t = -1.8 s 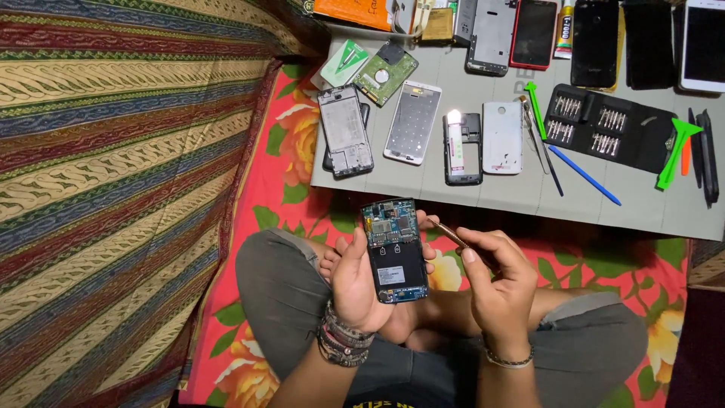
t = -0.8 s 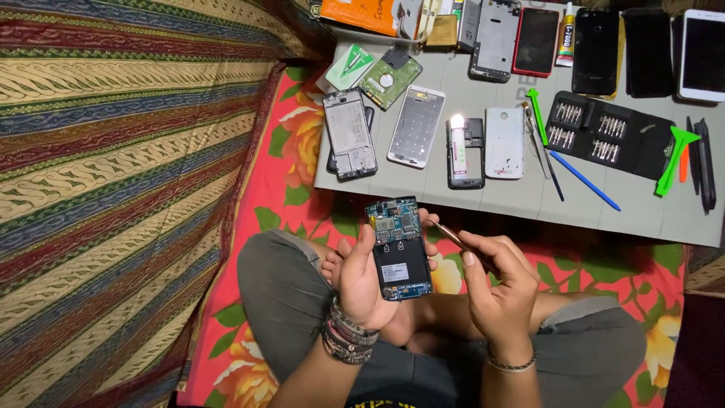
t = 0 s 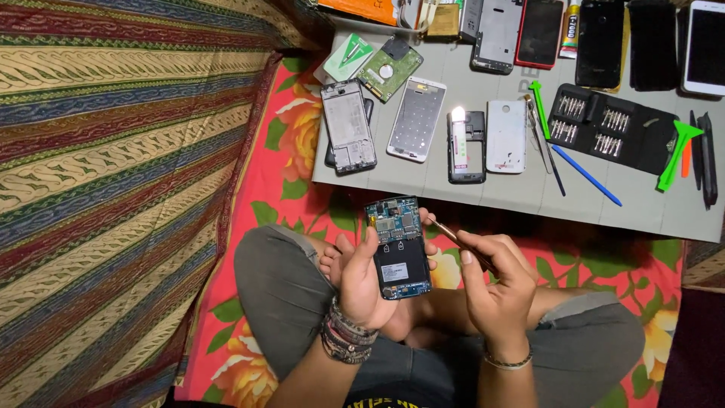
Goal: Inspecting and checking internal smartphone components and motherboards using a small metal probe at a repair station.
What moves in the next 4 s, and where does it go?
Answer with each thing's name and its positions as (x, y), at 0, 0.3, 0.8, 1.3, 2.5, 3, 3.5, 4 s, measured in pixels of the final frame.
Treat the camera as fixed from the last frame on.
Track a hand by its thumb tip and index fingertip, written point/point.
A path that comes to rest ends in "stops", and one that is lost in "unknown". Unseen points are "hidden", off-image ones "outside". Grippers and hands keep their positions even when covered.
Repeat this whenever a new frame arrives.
opened black smartphone with exposed circuit board: (399, 248) (398, 246) (412, 253) (426, 242) (413, 238) (409, 252) (413, 250) (416, 256)
thin bronze precision screwdriver: (453, 238) (462, 228) (464, 235) (512, 188) (527, 223) (448, 260) (458, 268) (494, 262)
left hand: (372, 228)/(417, 211) (370, 227)/(414, 208) (397, 233)/(422, 238) (390, 204)/(448, 210) (379, 207)/(432, 203) (374, 233)/(378, 243) (385, 225)/(418, 217) (383, 231)/(435, 233)
right hand: (466, 254)/(462, 235) (473, 252)/(480, 228) (438, 232)/(443, 223) (501, 185)/(496, 191) (495, 212)/(490, 198) (427, 242)/(437, 208) (427, 238)/(437, 215) (462, 250)/(458, 229)

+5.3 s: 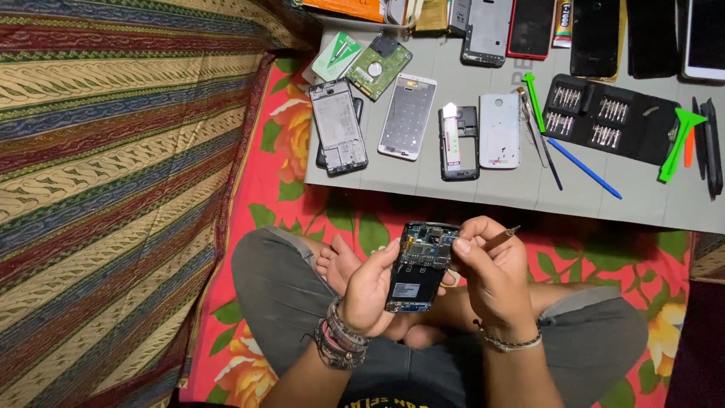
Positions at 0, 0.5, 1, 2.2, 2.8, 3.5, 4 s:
opened black smartphone with exposed circuit board: (420, 266) (415, 262) (412, 265) (420, 274) (410, 254) (424, 273) (415, 274)
thin bronze precision screwdriver: (497, 239) (461, 272) (456, 274) (504, 271) (490, 234) (547, 315) hidden
left hand: (393, 244)/(437, 242) (386, 240)/(417, 235) (384, 247)/(411, 233) (391, 253)/(417, 241) (375, 230)/(417, 232) (402, 249)/(440, 256) (394, 250)/(434, 255)
right hand: (460, 244)/(461, 243) (428, 264)/(457, 221) (428, 264)/(453, 230) (459, 273)/(463, 262) (451, 240)/(448, 219) (522, 322)/(517, 304) unknown

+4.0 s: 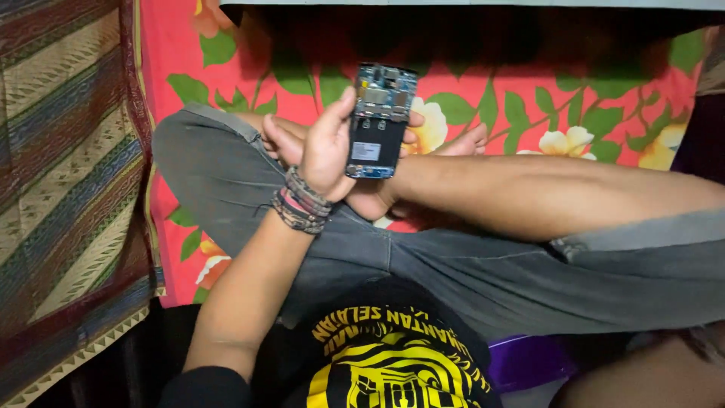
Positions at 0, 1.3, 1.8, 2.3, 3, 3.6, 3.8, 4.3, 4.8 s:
opened black smartphone with exposed circuit board: (379, 121) (318, 76) (303, 102) (316, 83) (368, 20) (364, 35) (354, 45) (344, 52) (346, 54)
left hand: (346, 90)/(403, 90) (262, 48)/(335, 27) (247, 67)/(318, 56) (252, 40)/(344, 21) outside (301, 4)/outside (287, 12)/outside (279, 20)/outside (281, 22)/outside

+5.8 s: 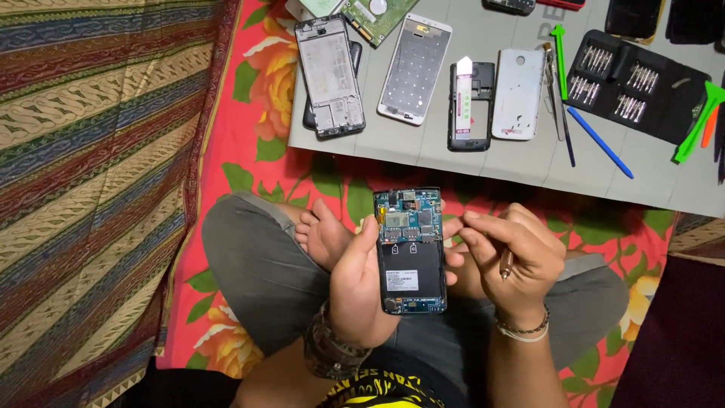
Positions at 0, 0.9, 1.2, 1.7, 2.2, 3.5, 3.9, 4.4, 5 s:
opened black smartphone with exposed circuit board: (410, 250) (409, 253) (410, 255) (411, 258) (412, 265) (418, 261) (417, 259) (390, 244) (395, 249)
thin bronze precision screwdriver: (506, 262) (518, 270) (520, 269) (512, 272) (533, 270) (499, 324) (526, 294) (517, 234) (464, 290)
left hand: (368, 217)/(435, 209) (368, 213)/(439, 212) (369, 215)/(439, 215) (371, 220)/(440, 219) (409, 257)/(437, 246) (404, 242)/(427, 243) (396, 230)/(432, 237) (368, 213)/(406, 222) (393, 228)/(401, 233)
right hand: (460, 229)/(470, 215) (468, 238)/(477, 223) (468, 240)/(478, 223) (467, 241)/(475, 231) (482, 256)/(484, 247) (460, 276)/(471, 272) (476, 254)/(484, 246) (479, 210)/(478, 205) (430, 249)/(434, 250)

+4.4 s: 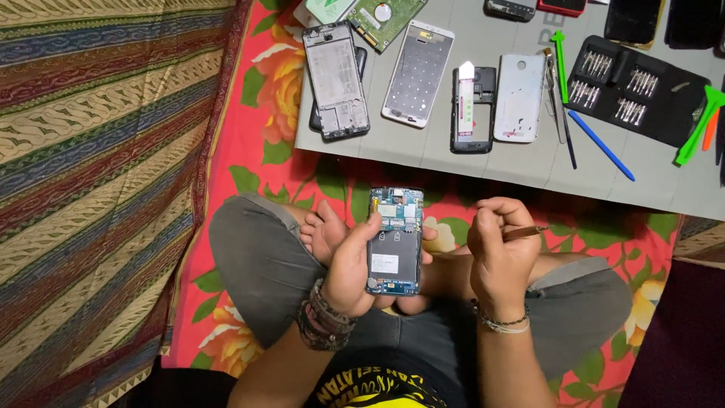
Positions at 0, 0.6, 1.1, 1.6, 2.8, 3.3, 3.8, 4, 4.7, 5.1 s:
opened black smartphone with exposed circuit board: (395, 241) (400, 247) (402, 253) (404, 252) (398, 252) (389, 243) (403, 240) (403, 239) (412, 251) (412, 252)
thin bronze precision screwdriver: (521, 233) (468, 286) (500, 274) (522, 236) (534, 232) (551, 145) (530, 115) (543, 132) (464, 274) (511, 255)
left hand: (374, 211)/(411, 220) (399, 226)/(407, 231) (398, 225)/(410, 239) (395, 226)/(419, 239) (387, 226)/(417, 230) (387, 211)/(401, 223) (396, 209)/(411, 223) (397, 208)/(410, 222) (376, 224)/(412, 223) (382, 228)/(406, 240)
right hand: (483, 210)/(483, 205) (435, 246)/(439, 247) (458, 238)/(456, 236) (479, 226)/(469, 219) (502, 229)/(489, 228) (530, 134)/(530, 136) (524, 113)/(523, 107) (536, 130)/(536, 118) (429, 245)/(456, 207) (449, 248)/(455, 222)

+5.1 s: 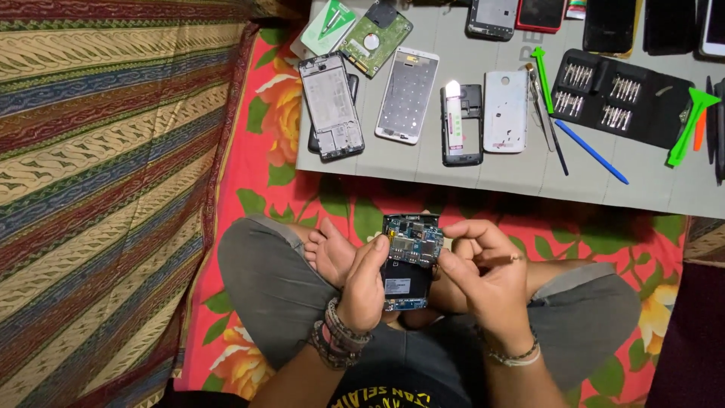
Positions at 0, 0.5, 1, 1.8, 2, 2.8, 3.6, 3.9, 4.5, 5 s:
opened black smartphone with exposed circuit board: (409, 263) (406, 260) (405, 268) (406, 275) (409, 276) (408, 282) (424, 278) (422, 263) (415, 234) (418, 239)
thin bronze precision screwdriver: (502, 261) (494, 233) (484, 242) (498, 246) (508, 242) (498, 265) (533, 253) (517, 233) (485, 209) (488, 214)
left hand: (380, 241)/(403, 252) (378, 220)/(419, 235) (379, 223)/(428, 249) (386, 225)/(444, 250) (390, 227)/(449, 249) (392, 231)/(446, 275) (396, 235)/(457, 255) (403, 239)/(435, 237) (393, 199)/(428, 212) (394, 195)/(435, 212)
right hand: (443, 257)/(447, 232) (446, 239)/(437, 223) (443, 243)/(418, 229) (457, 247)/(423, 228) (465, 246)/(432, 228) (459, 266)/(420, 238) (505, 254)/(460, 241) (482, 235)/(461, 227) (447, 210)/(439, 213) (446, 211)/(440, 217)

